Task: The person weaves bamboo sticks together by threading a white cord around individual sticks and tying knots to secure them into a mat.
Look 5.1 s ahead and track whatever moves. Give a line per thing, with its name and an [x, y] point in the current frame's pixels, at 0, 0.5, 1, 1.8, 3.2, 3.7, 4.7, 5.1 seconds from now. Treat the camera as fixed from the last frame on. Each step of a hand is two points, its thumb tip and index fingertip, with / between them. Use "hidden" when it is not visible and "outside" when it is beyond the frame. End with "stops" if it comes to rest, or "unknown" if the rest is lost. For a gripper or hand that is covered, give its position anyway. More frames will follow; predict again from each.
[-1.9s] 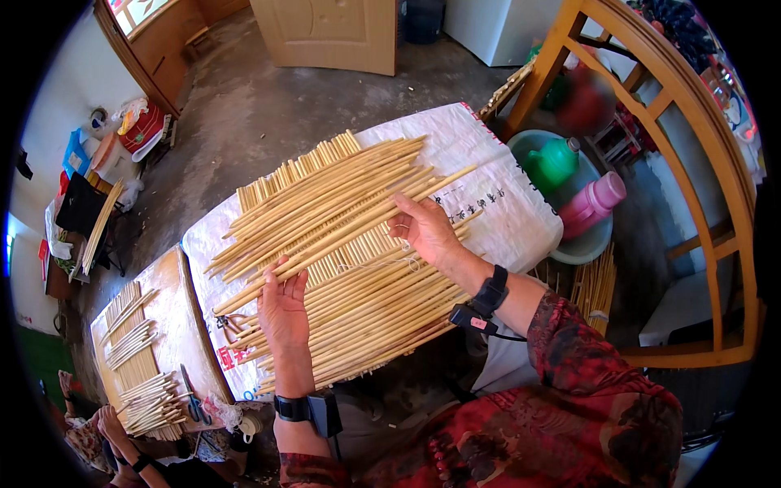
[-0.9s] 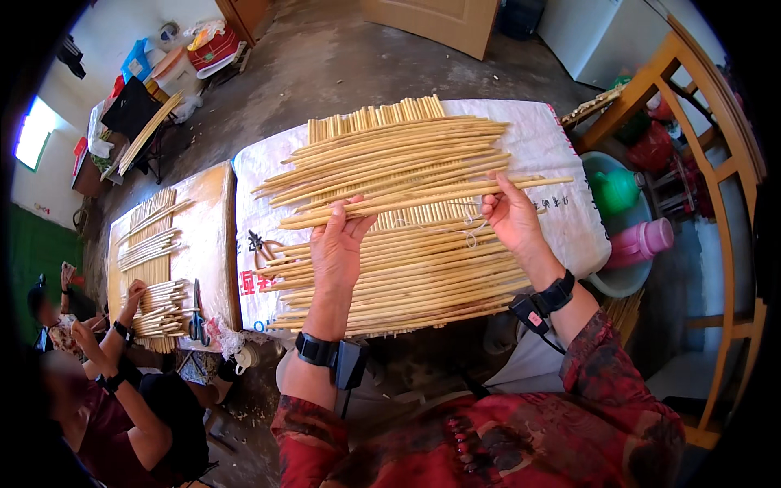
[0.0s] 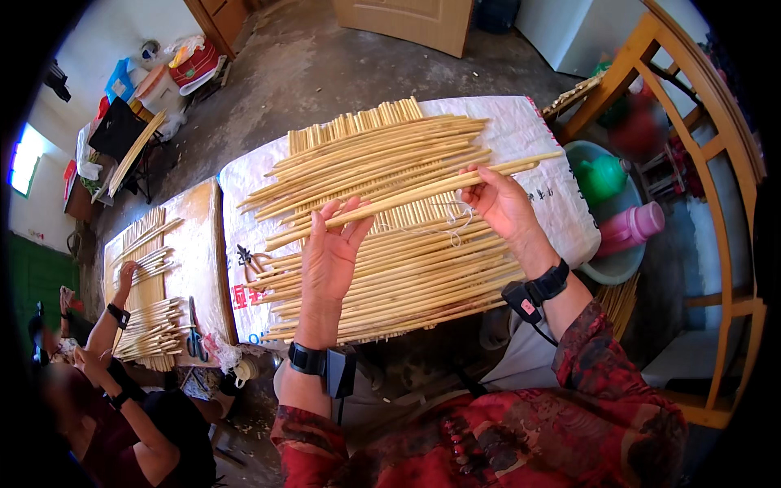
pair of bamboo sticks: [412, 196] [395, 202] [407, 203] [400, 207] [404, 210] [393, 210] [394, 205] [394, 218]
left hand: [318, 213]/[339, 206] [325, 211]/[336, 201] [329, 211]/[337, 203] [333, 219]/[342, 214] [327, 223]/[342, 217] [341, 218]/[349, 213] [361, 223]/[373, 226] [407, 269]/[405, 266]
right hand: [486, 168]/[472, 167] [474, 176]/[462, 177] [476, 180]/[465, 181] [478, 181]/[466, 182] [458, 190]/[444, 192] [456, 191]/[444, 202] [409, 215]/[400, 197] [391, 226]/[387, 214]

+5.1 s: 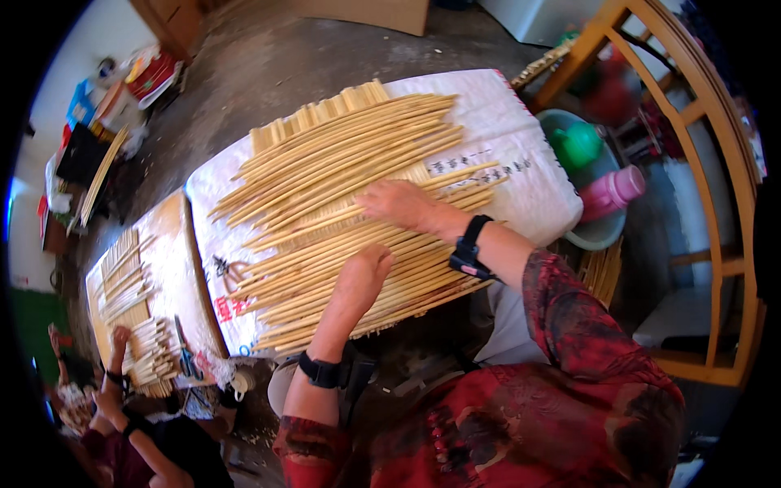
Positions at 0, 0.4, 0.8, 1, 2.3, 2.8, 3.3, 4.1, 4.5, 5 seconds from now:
pair of bamboo sticks: [370, 206] [367, 214] [365, 213] [365, 213] [366, 214] [366, 210] [358, 208] [378, 189] [319, 193] [321, 195]
left hand: [390, 258]/[387, 255] [389, 259]/[386, 257] [395, 258]/[389, 256] [398, 256]/[392, 256] [338, 217]/[336, 215] [348, 218]/[342, 217] [351, 218]/[347, 216] [357, 225]/[363, 240] [318, 217]/[327, 227] [321, 214]/[330, 224]
right hand: [368, 215]/[362, 203] [367, 220]/[365, 211] [373, 216]/[369, 209] [374, 215]/[371, 208] [366, 222]/[363, 211] [366, 221]/[359, 208] [369, 216]/[361, 204] [375, 210]/[353, 207] [439, 178]/[441, 173] [426, 177]/[426, 176]

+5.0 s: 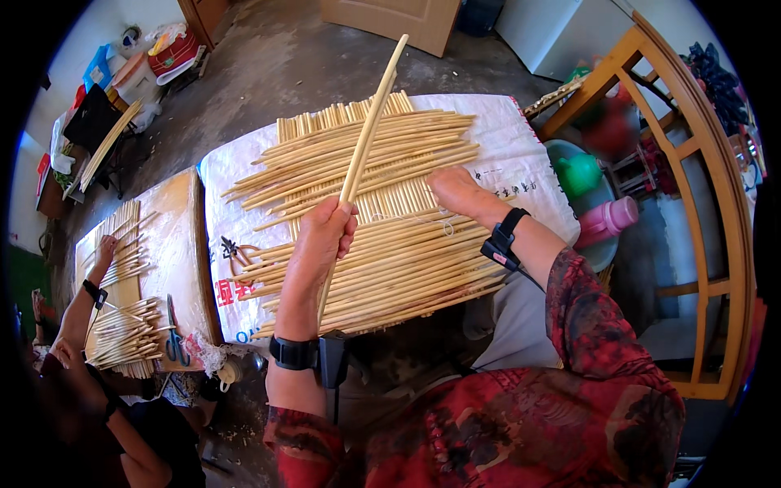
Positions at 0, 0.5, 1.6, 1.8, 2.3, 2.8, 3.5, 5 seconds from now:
pair of bamboo sticks: [350, 185] [349, 183] [369, 185] [372, 185] [369, 186] [383, 194] [389, 194] [392, 203]
white cord: [444, 217] [437, 197] [381, 214] [384, 215] [380, 219] [388, 225] [415, 211] [418, 210]
left hand: [348, 203]/[355, 215] [347, 199]/[355, 209] [365, 210]/[375, 219] [366, 211]/[376, 220] [362, 215]/[373, 225] [374, 223]/[385, 231] [377, 225]/[385, 235] [389, 235]/[398, 253]
right hand: [439, 188]/[439, 187] [419, 145]/[414, 146] [398, 222]/[382, 211] [400, 223]/[384, 211] [395, 226]/[380, 216] [397, 226]/[392, 220] [414, 232]/[404, 233] [418, 231]/[412, 236]

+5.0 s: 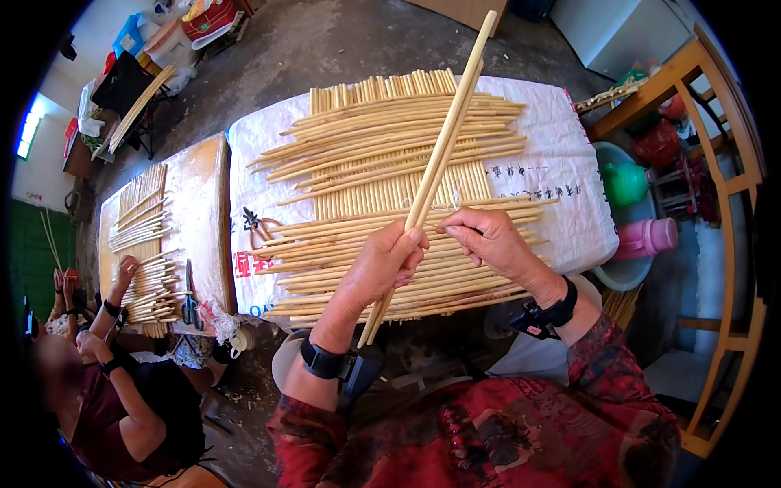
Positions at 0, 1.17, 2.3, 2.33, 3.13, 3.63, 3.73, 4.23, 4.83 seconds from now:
pair of bamboo sticks: [426, 194] [441, 202] [407, 184] [406, 184] [406, 193] [400, 195] [398, 195] [399, 197] [404, 191]
white cord: [453, 205] hidden [436, 215] [432, 215] [463, 105] [406, 189] [405, 188] [403, 171] [402, 163]
left hand: [418, 229]/[425, 249] [431, 236]/[429, 254] [403, 194]/[393, 195] [404, 194]/[393, 195] [396, 198]/[394, 200] [406, 197]/[392, 200] [404, 198]/[391, 201] [396, 202]/[387, 202] [391, 200]/[390, 195]
right hand: [451, 229]/[443, 232] [433, 214]/[427, 224] [406, 184]/[413, 177] [404, 184]/[412, 178] outside [414, 190]/[411, 183] [412, 187]/[412, 183] [407, 149]/[411, 150] [407, 139]/[411, 141]

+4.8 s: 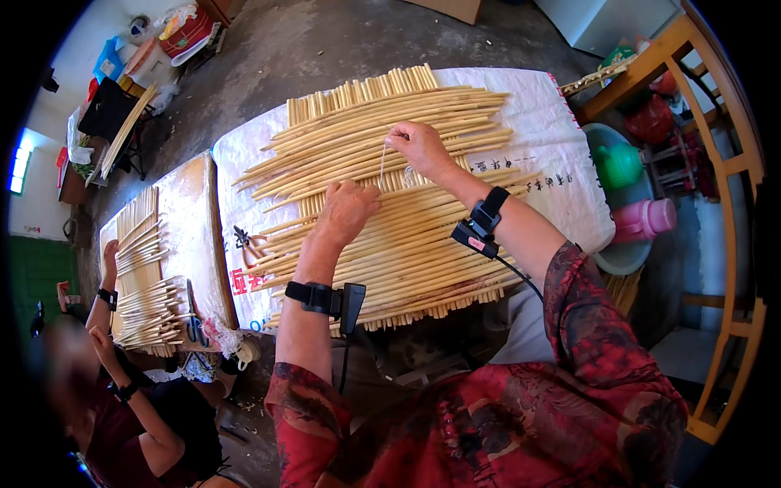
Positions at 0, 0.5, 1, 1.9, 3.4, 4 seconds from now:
white cord: [383, 167] [383, 168] [385, 170] [423, 202] [406, 214] [408, 217]
left hand: [376, 205]/[375, 200] [398, 212]/[391, 188] [413, 228]/[401, 198] [389, 238]/[382, 208] [375, 242]/[360, 209] [375, 242]/[357, 209]
right hand: [386, 143]/[391, 144] [389, 147]/[394, 148] [385, 146]/[390, 148] [431, 196]/[428, 194] [426, 220]/[426, 213] [429, 213]/[427, 204]

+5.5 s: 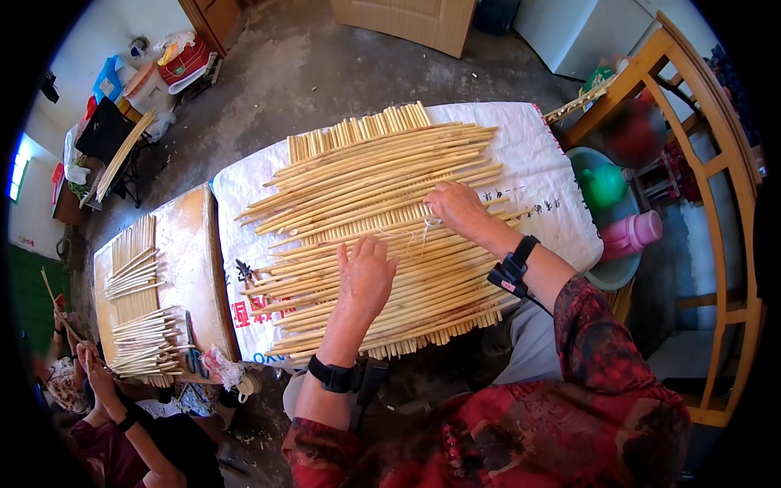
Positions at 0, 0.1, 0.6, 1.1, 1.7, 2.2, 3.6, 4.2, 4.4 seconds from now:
pair of bamboo sticks: [388, 205] [388, 205] [389, 206] [389, 200] [351, 232] [367, 217] [389, 217] [362, 231] [372, 222]
left hand: [395, 262]/[384, 244] [397, 265]/[388, 249] [401, 266]/[393, 252] [401, 265]/[393, 253] [350, 224]/[367, 207] [326, 219]/[344, 206] [342, 225]/[354, 213] [359, 222]/[373, 208] [349, 223]/[363, 208]
right hand: [434, 206]/[431, 205] [435, 206]/[432, 206] [424, 205]/[422, 201] [411, 195]/[410, 195] [400, 234]/[408, 243] [438, 216]/[428, 224] [472, 195]/[459, 188] [486, 188]/[477, 187] [504, 176]/[497, 174]

